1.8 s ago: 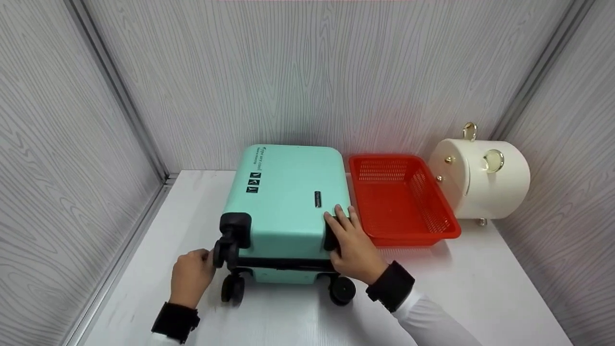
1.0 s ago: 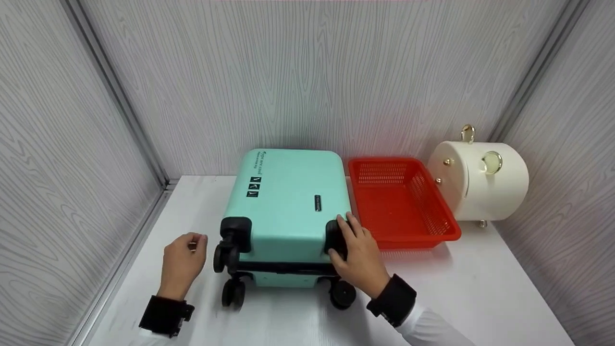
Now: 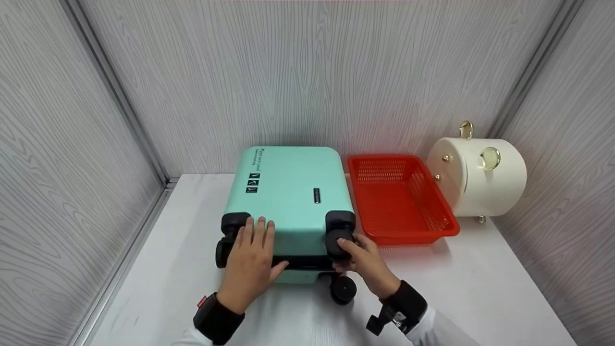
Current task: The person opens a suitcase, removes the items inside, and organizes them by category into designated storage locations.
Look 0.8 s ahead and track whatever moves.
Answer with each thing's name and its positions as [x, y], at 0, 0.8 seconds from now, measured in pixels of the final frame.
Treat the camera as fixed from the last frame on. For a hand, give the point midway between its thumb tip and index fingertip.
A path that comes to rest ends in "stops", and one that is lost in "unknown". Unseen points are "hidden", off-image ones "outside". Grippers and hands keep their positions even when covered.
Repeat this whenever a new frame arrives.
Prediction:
mint green suitcase: [286, 211] [276, 203]
right hand: [334, 235] [307, 224]

